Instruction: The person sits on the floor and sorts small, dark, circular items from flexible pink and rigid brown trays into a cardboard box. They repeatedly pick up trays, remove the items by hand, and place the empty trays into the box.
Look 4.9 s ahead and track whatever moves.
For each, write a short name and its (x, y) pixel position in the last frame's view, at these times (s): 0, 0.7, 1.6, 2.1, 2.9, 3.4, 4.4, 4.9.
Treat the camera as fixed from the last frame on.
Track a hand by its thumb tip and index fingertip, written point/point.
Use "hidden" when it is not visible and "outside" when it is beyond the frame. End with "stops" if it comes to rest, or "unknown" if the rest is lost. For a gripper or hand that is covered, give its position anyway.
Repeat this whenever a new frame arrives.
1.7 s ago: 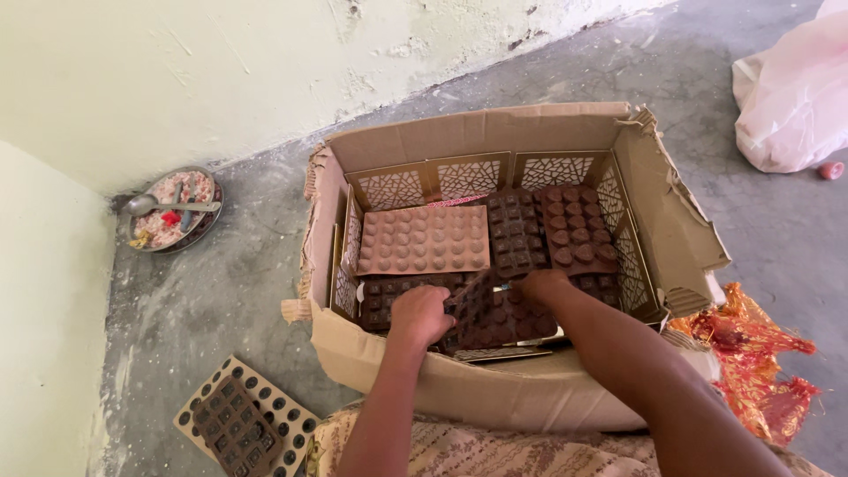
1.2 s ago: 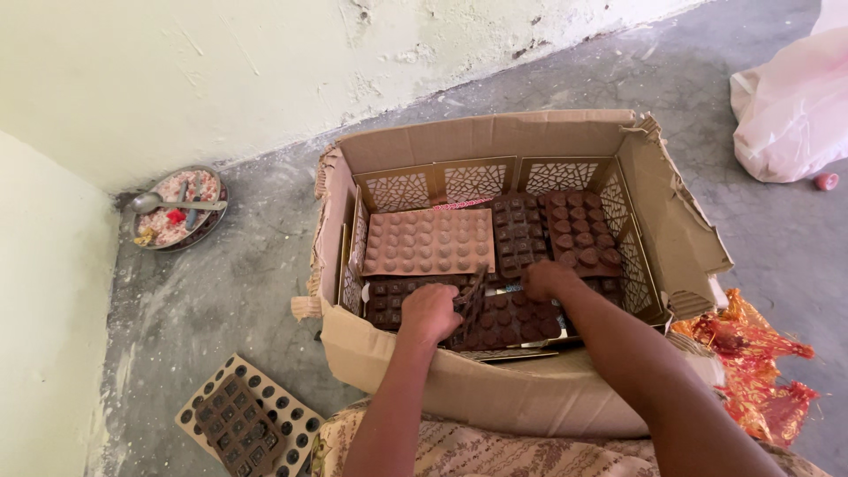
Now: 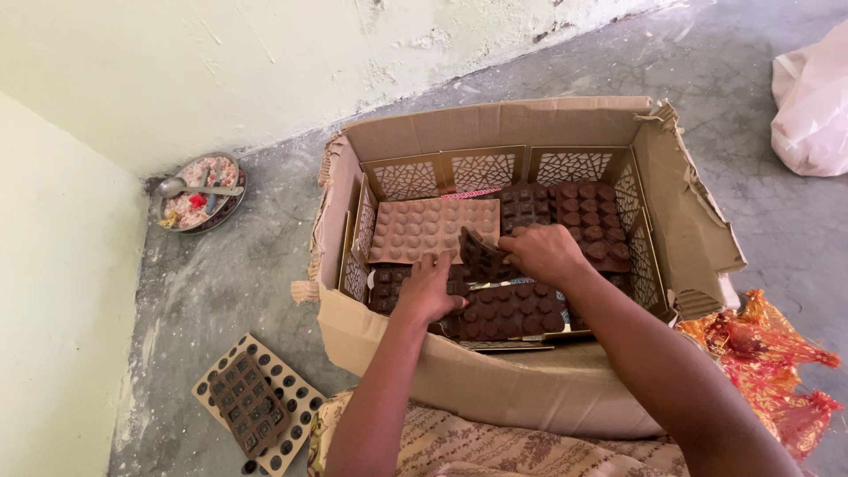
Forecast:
brown silicone mold with square cavities: (485, 257) (476, 277) (485, 300) (512, 282) stops
brown silicone mold with square cavities: (250, 403) (250, 403) (250, 403) (250, 403) (257, 385) (262, 385) (281, 386) (279, 411)
left hand: (465, 307)/(450, 251) (464, 311)/(448, 268) (463, 313)/(451, 281) (457, 244)/(452, 228) (276, 390)/(233, 398) (282, 404)/(267, 411) (288, 416)/(280, 424) (279, 436)/(271, 451)
right hand: (508, 262)/(507, 247) (507, 277)/(508, 278) (534, 322)/(529, 308) (513, 285)/(511, 262) (495, 286)/(500, 268) (492, 285)/(495, 270) (497, 297)/(497, 278) (490, 299)/(493, 278)

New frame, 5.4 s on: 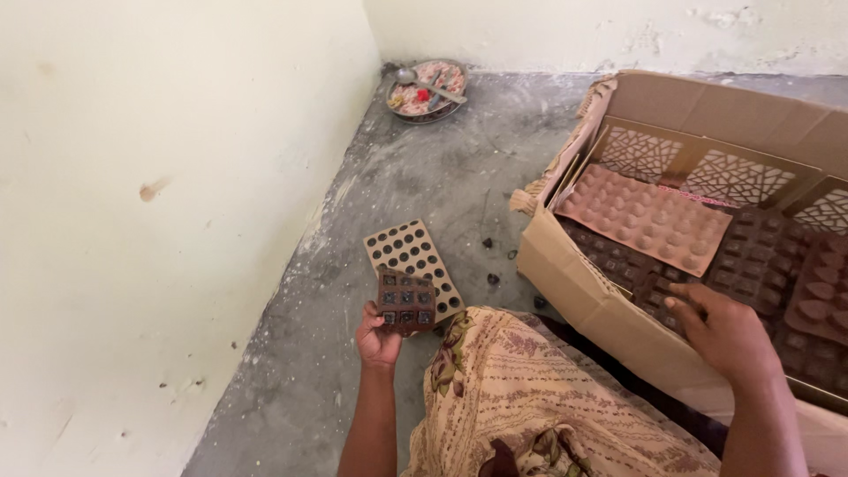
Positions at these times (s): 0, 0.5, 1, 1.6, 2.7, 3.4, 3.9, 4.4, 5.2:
brown silicone mold with square cavities: (407, 299) (586, 272) (809, 223) (761, 262) (749, 272) (762, 268) (715, 302) (732, 298) (732, 298)
left hand: (382, 319)/(374, 314) (508, 265)/(509, 254) (747, 179)/(734, 175) (699, 236)/(685, 230) (666, 251)/(682, 233) (660, 249)/(682, 243) (617, 294)/(629, 286) (637, 294)/(637, 281) (713, 291)/(712, 263)
right hand: (670, 302)/(679, 286) (702, 247)/(691, 228) outside/(815, 203) (783, 283)/(805, 273) (764, 304)/(778, 288) (785, 307)/(777, 278) (763, 328)/(738, 312) (770, 289)/(754, 303) (809, 259)/(761, 265)

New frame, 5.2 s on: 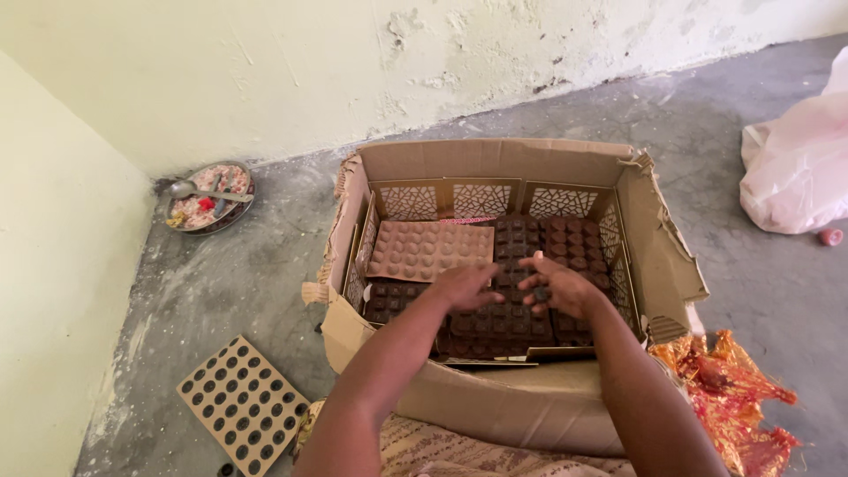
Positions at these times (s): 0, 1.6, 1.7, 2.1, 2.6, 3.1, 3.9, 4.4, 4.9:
beige silicone mold with round cavities: (245, 404) (258, 399) (258, 398) (257, 401) (252, 422) (232, 411) (559, 253) (594, 270) (555, 271)
left hand: (499, 301)/(492, 278) (271, 438)/(259, 455) (269, 434)/(259, 453) (261, 442)/(269, 438) (222, 433)/(224, 433) (165, 416)/(161, 395) (517, 240)/(515, 220) (557, 276)/(545, 246) (589, 247)/(588, 204)

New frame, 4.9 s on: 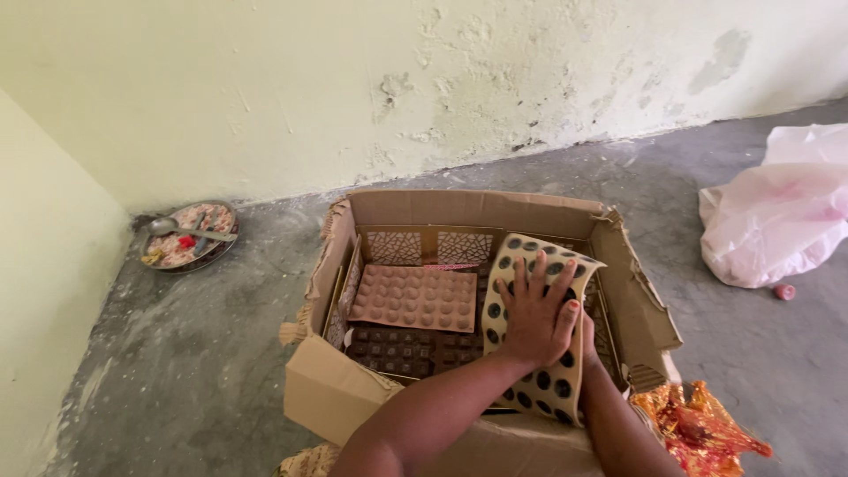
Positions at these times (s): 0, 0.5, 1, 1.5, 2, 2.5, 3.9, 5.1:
beige silicone mold with round cavities: (539, 325) (561, 318) (570, 324) (573, 337) (579, 342) (578, 339) (562, 332) (575, 316)
left hand: (575, 304)/(572, 262) (599, 343)/(605, 294) (601, 345)/(605, 297) (604, 351)/(588, 292) (610, 365)/(598, 306) (609, 359)/(609, 303) (557, 302)/(537, 262) (527, 293)/(554, 302)
right hand: (576, 294)/(556, 278) (609, 300)/(574, 272) (599, 293)/(563, 271) (599, 289)/(561, 269) (602, 289)/(565, 270) (618, 294)/(576, 268) (584, 294)/(546, 279) (572, 291)/(543, 277)

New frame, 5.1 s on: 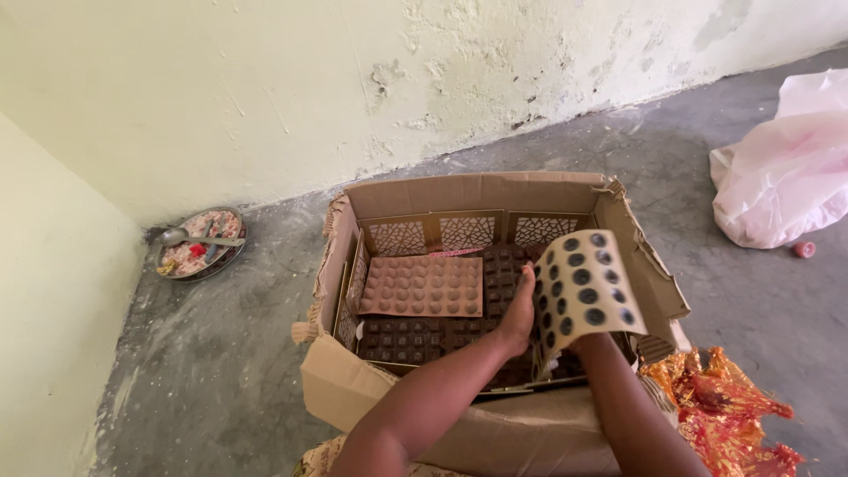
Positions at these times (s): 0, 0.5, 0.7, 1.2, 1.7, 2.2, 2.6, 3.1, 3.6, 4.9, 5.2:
beige silicone mold with round cavities: (578, 289) (561, 290) (557, 291) (552, 294) (545, 297) (540, 303) (555, 294) (606, 298) stops
left hand: (528, 269)/(557, 276) (532, 273)/(565, 284) (535, 274)/(564, 286) (536, 269)/(574, 286) (529, 268)/(561, 282) (524, 275)/(556, 279) (532, 270)/(561, 275) (525, 260)/(525, 252) (524, 368)/(539, 367) (538, 385)/(558, 381) (544, 377)/(556, 378)
right hand: (573, 264)/(543, 252) (565, 283)/(553, 280) (560, 281)/(550, 279) (560, 283)/(556, 285) (566, 275)/(554, 261) (547, 287)/(542, 260) (568, 269)/(540, 264) (653, 269)/(616, 245) (666, 272)/(629, 246) stops

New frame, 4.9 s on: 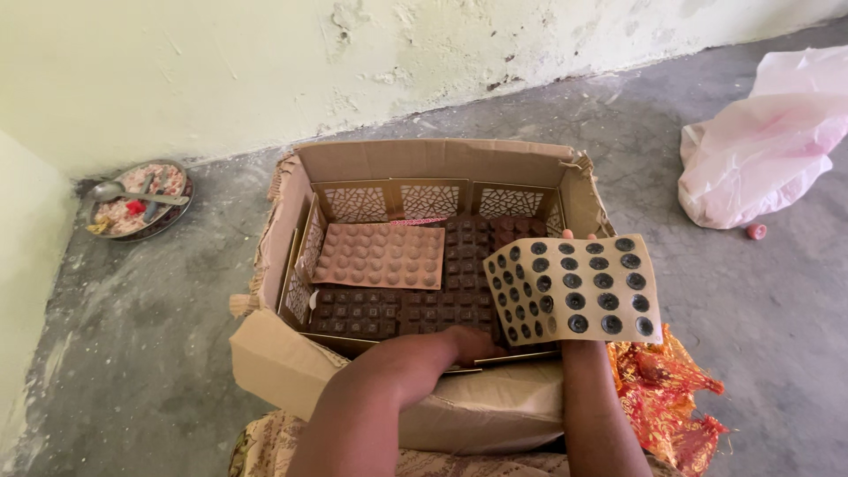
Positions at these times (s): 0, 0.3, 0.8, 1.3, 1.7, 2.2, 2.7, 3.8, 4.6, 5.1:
left hand: (489, 364)/(509, 361) (495, 357)/(507, 358) (485, 356)/(497, 349) (504, 293)/(517, 288) (542, 308)/(531, 287) (536, 326)/(532, 306) (548, 348)/(534, 319) (546, 334)/(534, 300) (563, 338)/(561, 279) (566, 337)/(562, 309)

